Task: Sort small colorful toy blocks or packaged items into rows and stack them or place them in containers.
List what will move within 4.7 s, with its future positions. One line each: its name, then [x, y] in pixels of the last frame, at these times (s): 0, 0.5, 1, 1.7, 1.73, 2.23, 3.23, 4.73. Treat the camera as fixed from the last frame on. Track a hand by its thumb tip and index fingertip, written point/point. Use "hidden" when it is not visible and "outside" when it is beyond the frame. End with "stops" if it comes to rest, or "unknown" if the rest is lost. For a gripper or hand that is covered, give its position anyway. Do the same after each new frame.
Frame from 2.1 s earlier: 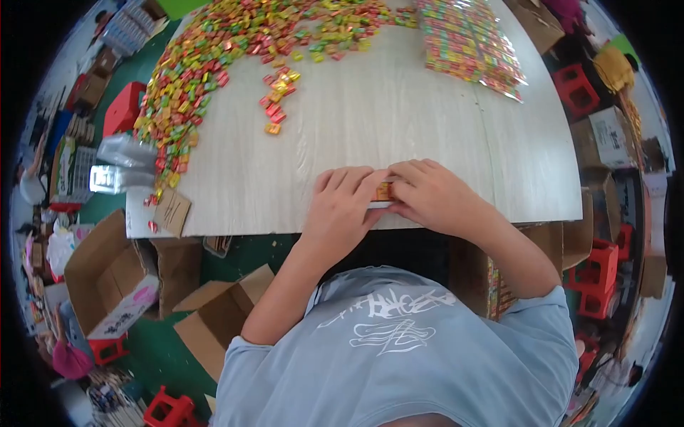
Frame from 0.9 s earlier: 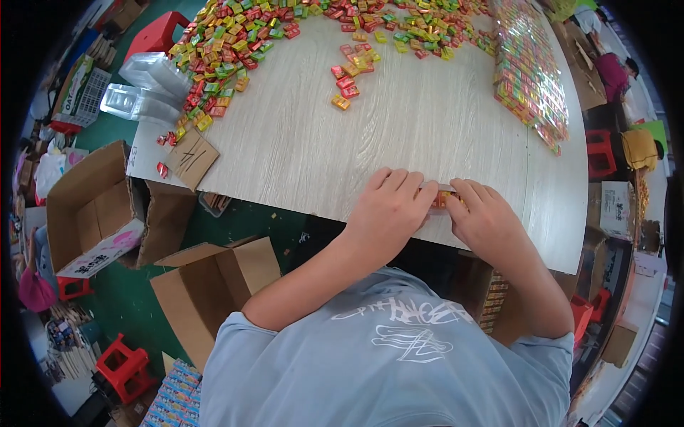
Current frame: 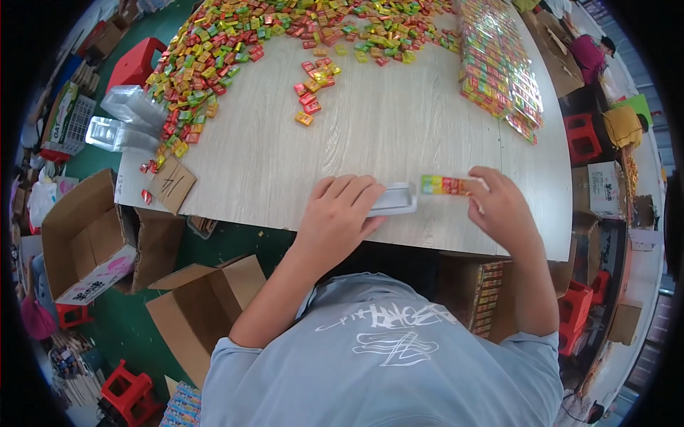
clear plastic tray: [374, 199] [368, 200] [364, 198] [367, 198] [367, 197] [359, 184] [360, 189] [359, 190]
pack of colorful candies: [451, 186] [521, 151] [493, 159] [486, 163] [486, 165] [476, 167] [506, 153] [522, 128]
clear plastic sleeve: hidden hidden hidden [488, 166] [487, 168] [476, 171] [479, 177] [479, 177]
left hand: [376, 220]/[381, 192] [372, 217]/[372, 195] [363, 208]/[367, 190] [367, 210]/[369, 191] [367, 210]/[369, 191] [360, 199]/[359, 181] stops
right hand: [473, 204]/[468, 189] [537, 168]/[537, 159] [505, 179]/[506, 173] [501, 179]/[503, 175] [499, 182]/[502, 177] [491, 192]/[490, 181] [517, 174]/[521, 168] [534, 142]/[534, 131]

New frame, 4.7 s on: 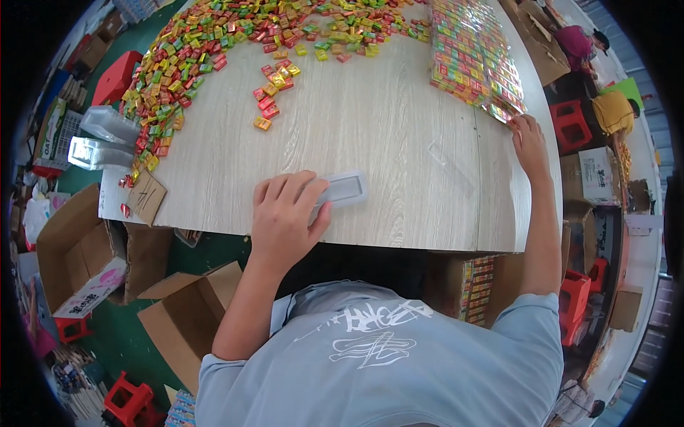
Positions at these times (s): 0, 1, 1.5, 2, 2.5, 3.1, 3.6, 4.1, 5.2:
clear plastic tray: [328, 191] [336, 203] [338, 206] [338, 206] [334, 202] [327, 207] stops
group of colorful wrapped candies: hidden [356, 59] [348, 63] [343, 67] [352, 95] [328, 144] [342, 143] [340, 146] [334, 152]
yellow wrapped candy: hidden hidden [325, 56] [323, 58] [333, 84] stops
left hand: [323, 203]/[321, 185] [333, 217]/[333, 199] [333, 218]/[335, 201] [333, 218]/[334, 200] [332, 213]/[331, 198] [323, 211]/[324, 190] [320, 152]/[325, 127] [329, 156]/[339, 133] [309, 163]/[314, 136]
right hand: [517, 129]/[516, 118] [361, 85]/[354, 64] [350, 71]/[344, 50] [340, 76]/[333, 55] [353, 99]/[348, 85] [340, 147]/[336, 142] [363, 178]/[367, 169] [354, 168]/[354, 154] [376, 151]/[369, 140]

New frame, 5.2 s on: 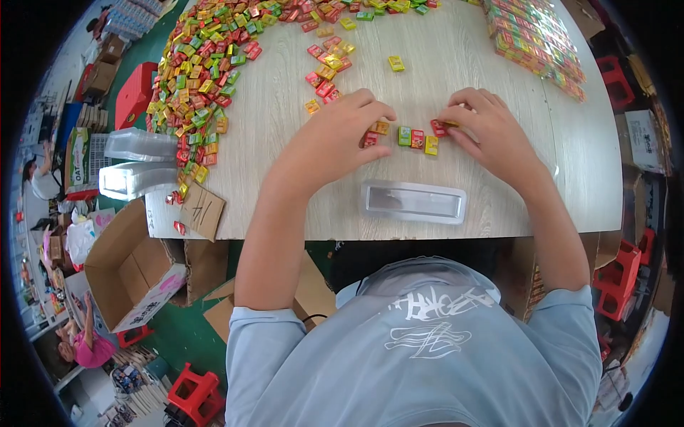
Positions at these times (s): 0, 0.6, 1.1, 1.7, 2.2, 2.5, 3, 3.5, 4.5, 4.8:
clear plastic tray: [414, 202] [414, 202] [414, 202] [414, 202] [414, 202] [412, 196] [426, 204] [418, 203] [413, 201] [416, 186]
group of colorful wrapped candies: [410, 136] [422, 143] [429, 143] [424, 140] [424, 206] [424, 199] [438, 206] [427, 201] [427, 203] [442, 203]
left hand: [385, 151]/[386, 119] [390, 152]/[392, 118] [389, 151]/[392, 119] [390, 146]/[392, 123] [383, 213]/[391, 182] [377, 221]/[388, 188] [400, 213]/[415, 183] [397, 216]/[409, 185] [402, 215]/[401, 174] [401, 212]/[398, 171]
right hand: [454, 132]/[446, 120] [469, 137]/[466, 125] [448, 157]/[446, 131] [429, 145]/[418, 124] [436, 210]/[430, 184] [446, 221]/[443, 194] [436, 218]/[437, 188] [428, 216]/[431, 188] [441, 212]/[442, 191] [456, 214]/[458, 196]

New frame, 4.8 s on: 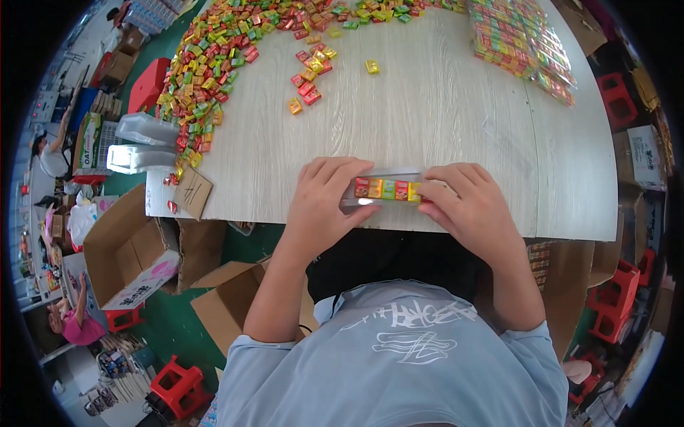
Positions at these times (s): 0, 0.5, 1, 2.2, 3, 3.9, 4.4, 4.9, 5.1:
clear plastic tray: [383, 180] [386, 186] [383, 187] [384, 185] [389, 190] [387, 185] [403, 206] stops
group of colorful wrapped candies: [399, 191] [517, 165] [577, 126] [550, 89] [553, 94] stops
group of colorful wrapped candies: hidden hidden hidden hidden [385, 14] [418, 75] [427, 134] [428, 136] [433, 138]
left hand: [372, 207]/[368, 167] [373, 206]/[371, 170] [373, 203]/[368, 170] [373, 206]/[367, 171] [387, 213]/[383, 176] [382, 203]/[381, 172] [389, 219]/[393, 184] [408, 148]/[418, 126] [407, 149]/[412, 133]
right hand: [424, 210]/[425, 191] [532, 184]/[533, 174] [588, 143]/[589, 138] [563, 99]/[567, 90] [378, 27]/[379, 11] [420, 84]/[418, 70] [430, 148]/[426, 126] [446, 159]/[441, 143] [455, 156]/[454, 146]

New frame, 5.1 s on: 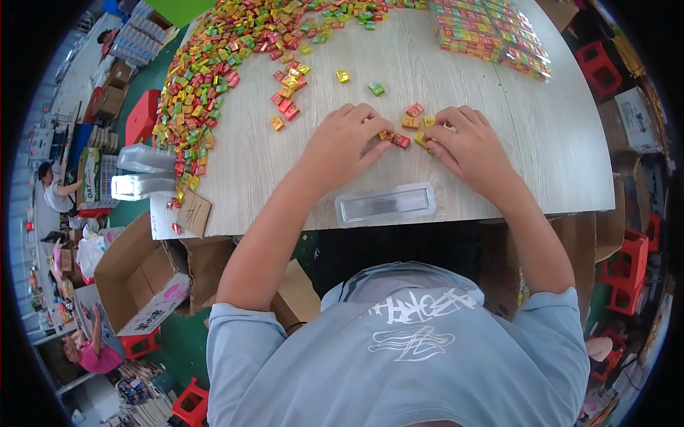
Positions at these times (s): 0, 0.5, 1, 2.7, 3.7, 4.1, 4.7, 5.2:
group of colorful wrapped candies: [409, 131] [398, 135] [381, 140] [360, 141] [361, 139] [369, 138] [391, 186] [392, 201]
green wrapped candy: [376, 89] [376, 89] [376, 89] [378, 89] [386, 141] [383, 137] [406, 186] [410, 200]
left hand: [386, 146]/[389, 130] [385, 147]/[386, 130] [373, 154]/[373, 129] [355, 155]/[349, 139] [345, 158]/[335, 128] [359, 154]/[354, 129] [375, 202]/[374, 178] [374, 218]/[367, 194]
right hand: [434, 146]/[431, 137] [413, 148]/[412, 135] [396, 159]/[387, 143] [386, 95]/[383, 84] [401, 128]/[400, 119] [387, 147]/[375, 124] [410, 197]/[397, 174] [414, 212]/[403, 189]

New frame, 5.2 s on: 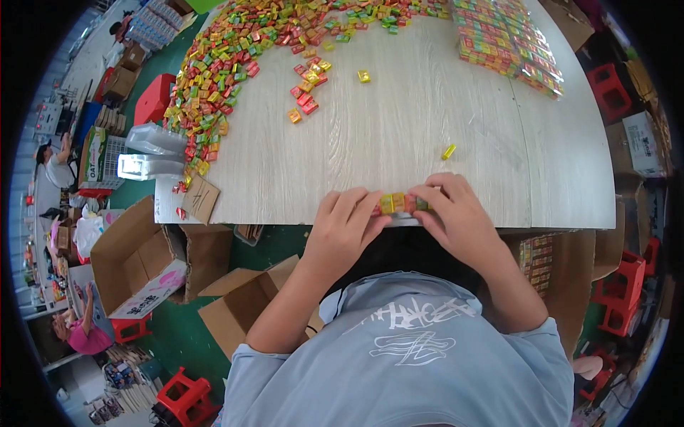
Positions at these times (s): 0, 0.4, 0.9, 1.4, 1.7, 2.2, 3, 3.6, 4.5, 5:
clear plastic tray: [399, 218] [395, 205] [394, 201] [393, 199] [396, 197] stops
yellow wrapped candy: [363, 76] [363, 76] [363, 76] [363, 76] [363, 76] [363, 76] [363, 76] [363, 76] [364, 72] [356, 100]
handful of wrapped candies: hidden hidden hidden hidden hidden [400, 25] [398, 30] [397, 54] [392, 98] [393, 100]
left hand: [383, 218]/[379, 194] [372, 205]/[368, 192] [372, 211]/[368, 205] [379, 214]/[368, 195] [383, 231]/[373, 198] [387, 225]/[379, 197] [389, 223]/[382, 196] [388, 222]/[381, 196] [370, 103]/[367, 82] [359, 108]/[363, 95]
right hand: [422, 215]/[414, 192] [420, 219]/[413, 188] [420, 219]/[414, 195] [427, 214]/[421, 191] [431, 213]/[427, 191] [406, 37]/[405, 18] [404, 42]/[394, 18] [402, 64]/[390, 45] [424, 97]/[414, 86] [414, 117]/[402, 102]

